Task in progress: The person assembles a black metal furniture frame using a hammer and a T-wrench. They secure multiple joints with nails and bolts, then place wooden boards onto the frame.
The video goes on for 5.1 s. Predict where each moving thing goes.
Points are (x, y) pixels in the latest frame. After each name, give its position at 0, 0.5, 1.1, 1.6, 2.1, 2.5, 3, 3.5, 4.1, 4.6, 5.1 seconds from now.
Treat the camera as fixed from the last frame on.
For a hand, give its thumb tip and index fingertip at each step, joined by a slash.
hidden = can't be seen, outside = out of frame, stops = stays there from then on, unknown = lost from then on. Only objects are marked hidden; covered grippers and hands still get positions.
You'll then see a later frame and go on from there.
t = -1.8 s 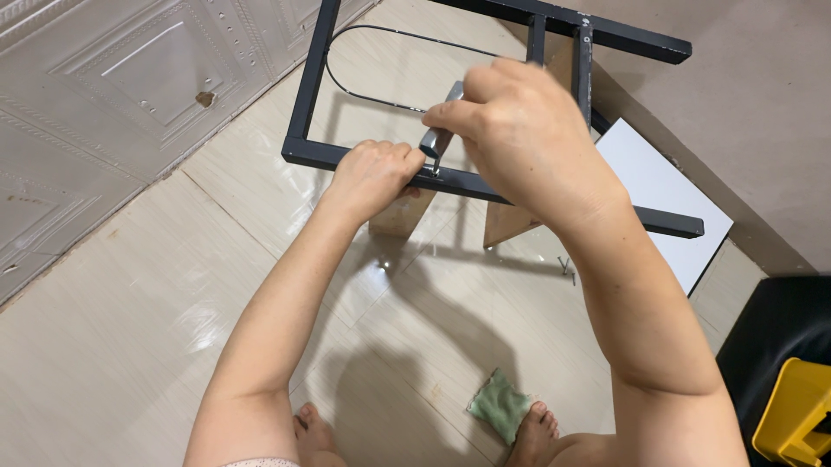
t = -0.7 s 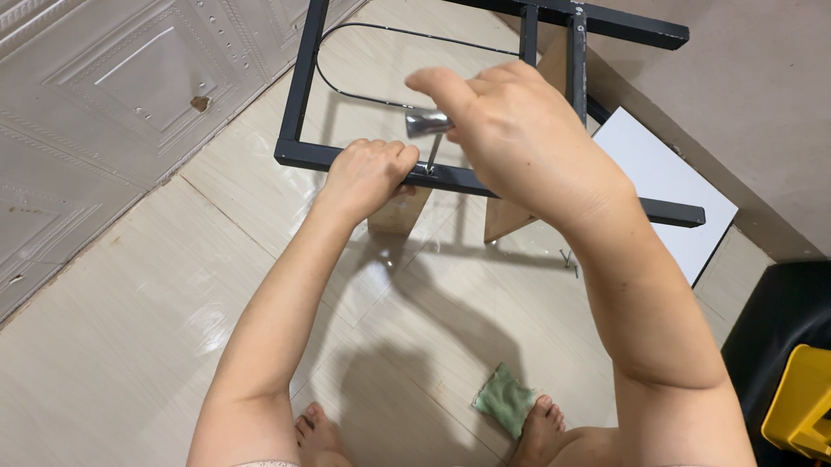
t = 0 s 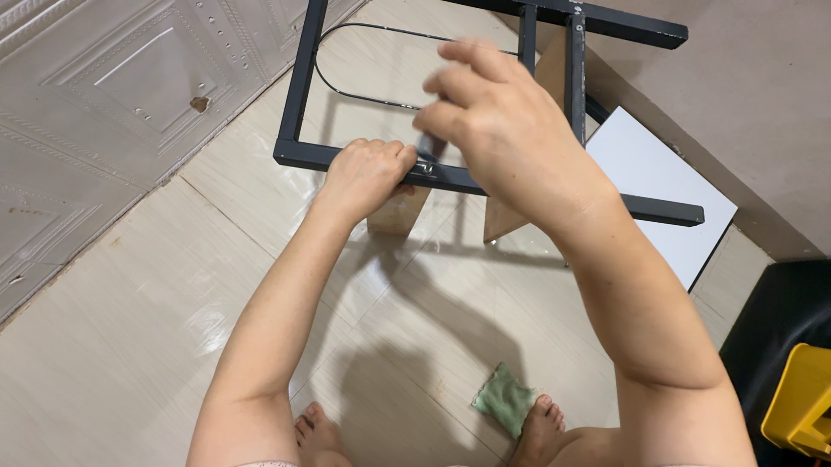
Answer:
silver T-wrench: (432, 140) (424, 134) (490, 127) (559, 165) (549, 168) (556, 161) stops
silver screw: (428, 169) (428, 169) (425, 169) (425, 169) (425, 169) (425, 169) (423, 167) (424, 169) (421, 167) (427, 164) (459, 183)
right hand: (456, 131)/(432, 120) (448, 141)/(409, 110) (533, 116)/(513, 98) (584, 170)/(579, 143) (569, 154)/(595, 112) (414, 184)/(443, 161) (410, 171)/(427, 169) (420, 182)/(429, 153) (421, 172)/(421, 168) (429, 159)/(418, 151) (464, 182)/(457, 169)

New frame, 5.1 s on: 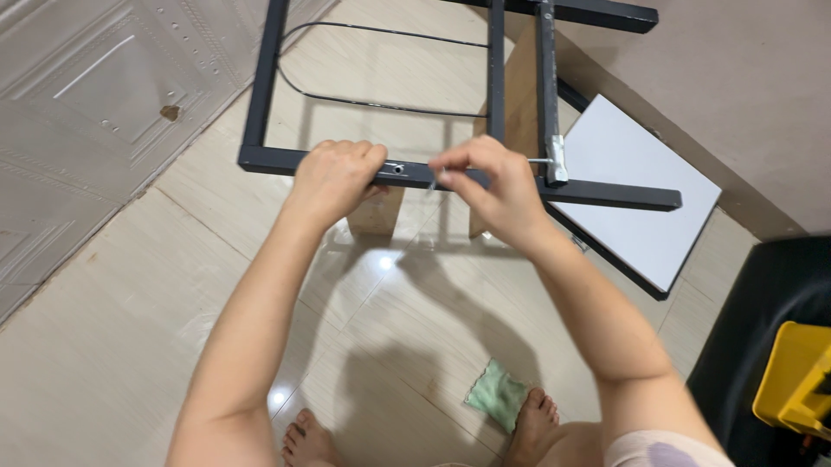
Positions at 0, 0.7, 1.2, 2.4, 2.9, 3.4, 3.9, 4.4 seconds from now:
black metal chair frame: (462, 88) (458, 100) (484, 91) (484, 91) (469, 85) (470, 81) (471, 72) (471, 74)
small wooden plank: (375, 215) (375, 215) (375, 215) (375, 215) (378, 194) (369, 196) (416, 226) (551, 247)
silver screw: (435, 182) (558, 234) (555, 244) (581, 259) stops
left hand: (387, 189)/(370, 167) (368, 185)/(350, 165) (474, 221)/(497, 187) (444, 226)/(466, 209) (311, 152)/(333, 124) (312, 142)/(325, 124) (306, 146)/(322, 128) (320, 142)/(333, 135)
right hand: (445, 178)/(437, 166) (557, 241)/(560, 236) (552, 245)/(554, 241) (447, 244)/(446, 219) (393, 191)/(398, 172) (391, 200)/(388, 186) (436, 229)/(431, 214) (590, 246)/(583, 238)

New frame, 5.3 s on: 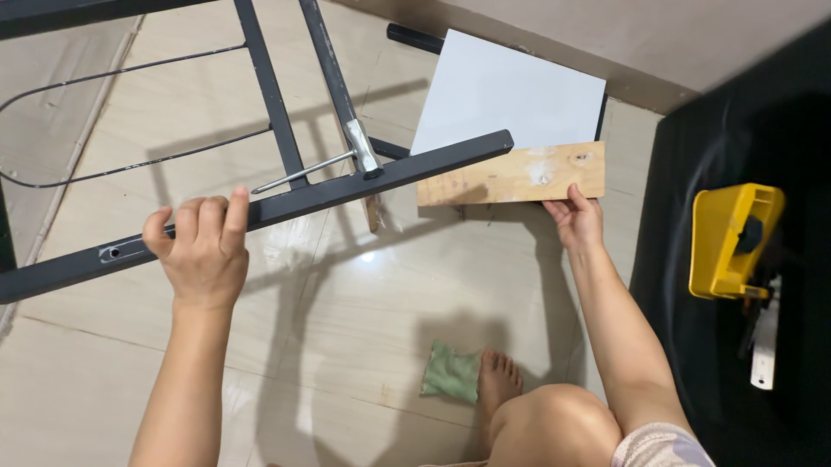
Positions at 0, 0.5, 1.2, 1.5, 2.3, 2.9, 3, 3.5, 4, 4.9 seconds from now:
black metal chair frame: (227, 104) (239, 107) (266, 84) (262, 79) (250, 100) (230, 88) (218, 88) (234, 72) (268, 76) (284, 100)
silver T-wrench: (332, 161) (332, 161) (332, 161) (332, 161) (420, 124) (382, 199) (368, 215) (348, 225) (333, 231) (270, 234)
small wooden plank: (512, 175) (493, 156) (469, 121) (481, 148) stops
left hand: (213, 214)/(237, 195) (281, 209)/(330, 173) (314, 195)/(353, 155) (319, 193)/(353, 150) (284, 197)/(335, 161) (199, 190)/(226, 157) (180, 190)/(201, 171) (250, 179)/(188, 186) (220, 165)/(171, 160) (174, 168)/(188, 170)
right hand: (575, 185)/(567, 178) (547, 172)/(539, 168) (515, 152)/(506, 151) (519, 152)/(512, 171) (436, 121)/(433, 111) (397, 216)/(393, 192) (380, 230)/(378, 208) (360, 231)/(360, 216) (348, 218)/(339, 215) (282, 230)/(288, 225)

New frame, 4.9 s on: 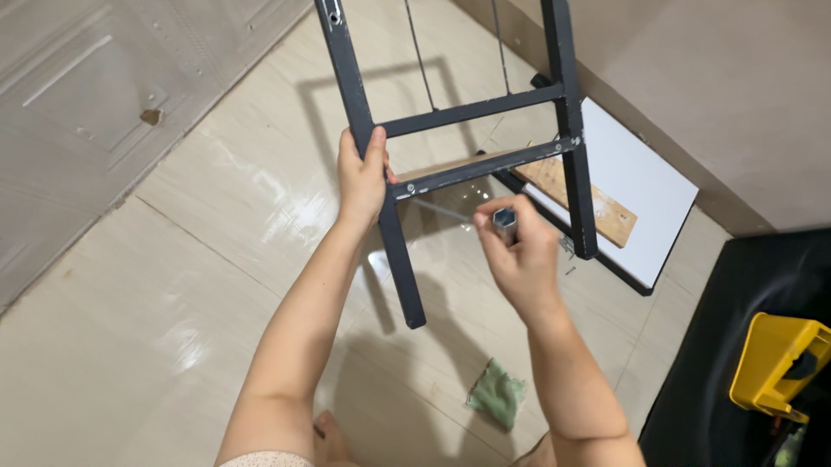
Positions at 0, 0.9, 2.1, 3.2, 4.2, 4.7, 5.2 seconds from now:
silver T-wrench: (480, 219) (469, 184) (463, 187) (441, 220) (440, 176) (417, 180) (412, 150)
left hand: (379, 128)/(377, 132) (381, 130)/(381, 136) (379, 129)/(379, 137) (379, 126)/(377, 134) (379, 118)/(375, 130) (382, 123)/(361, 114) (385, 126)/(381, 110)
right hand: (478, 218)/(485, 215) (466, 185)/(472, 182) (466, 185)/(475, 181) (431, 213)/(435, 205) (422, 180)/(442, 168) (452, 175)/(413, 157) (436, 184)/(407, 162)

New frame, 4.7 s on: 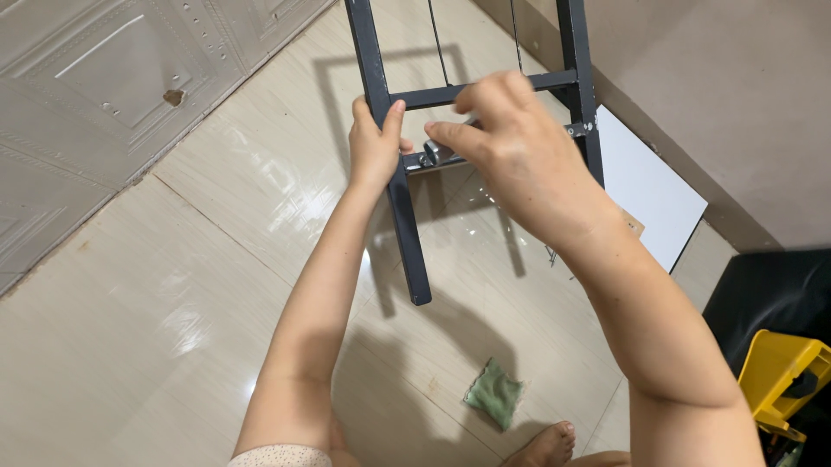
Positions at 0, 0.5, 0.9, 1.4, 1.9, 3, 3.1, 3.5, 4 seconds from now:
silver T-wrench: (439, 149) (436, 120) (437, 149) (440, 151) (424, 126) (436, 109) (428, 109) (448, 116) (438, 143)
left hand: (399, 104)/(379, 95) (402, 108)/(400, 92) (392, 114)/(399, 89) (390, 113)/(397, 89) stops
right hand: (473, 147)/(437, 125) (456, 155)/(430, 131) (465, 156)/(427, 141) (466, 146)/(439, 130) (466, 148)/(431, 112) (452, 147)/(444, 135) (445, 145)/(444, 125) (452, 146)/(436, 132) (457, 148)/(436, 136)

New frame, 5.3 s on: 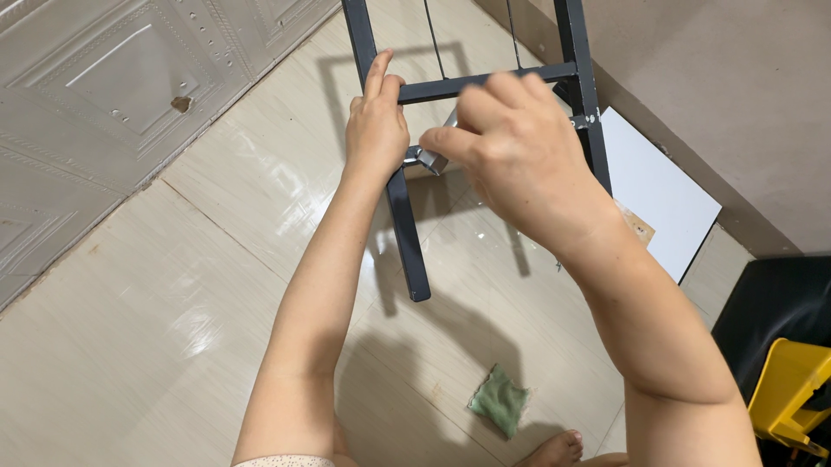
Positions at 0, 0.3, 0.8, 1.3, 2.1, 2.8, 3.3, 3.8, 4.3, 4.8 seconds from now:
silver T-wrench: (438, 154) (427, 127) (439, 108) (433, 117) (431, 128) (519, 117) (462, 97) (444, 108) stops
left hand: (390, 110)/(400, 86) (388, 110)/(399, 85) (386, 109)/(397, 85) (387, 109)/(397, 85) (388, 108)/(396, 85) (381, 109)/(392, 83) (403, 95)/(380, 29) (398, 95)/(405, 73) stops
right hand: (456, 146)/(429, 140) (455, 140)/(439, 123) (450, 150)/(449, 138) (446, 155)/(432, 146) (455, 162)/(423, 148) (533, 123)/(546, 101) (476, 112)/(488, 90) (465, 111)/(488, 85) (403, 145)/(422, 142) (409, 149)/(411, 129)

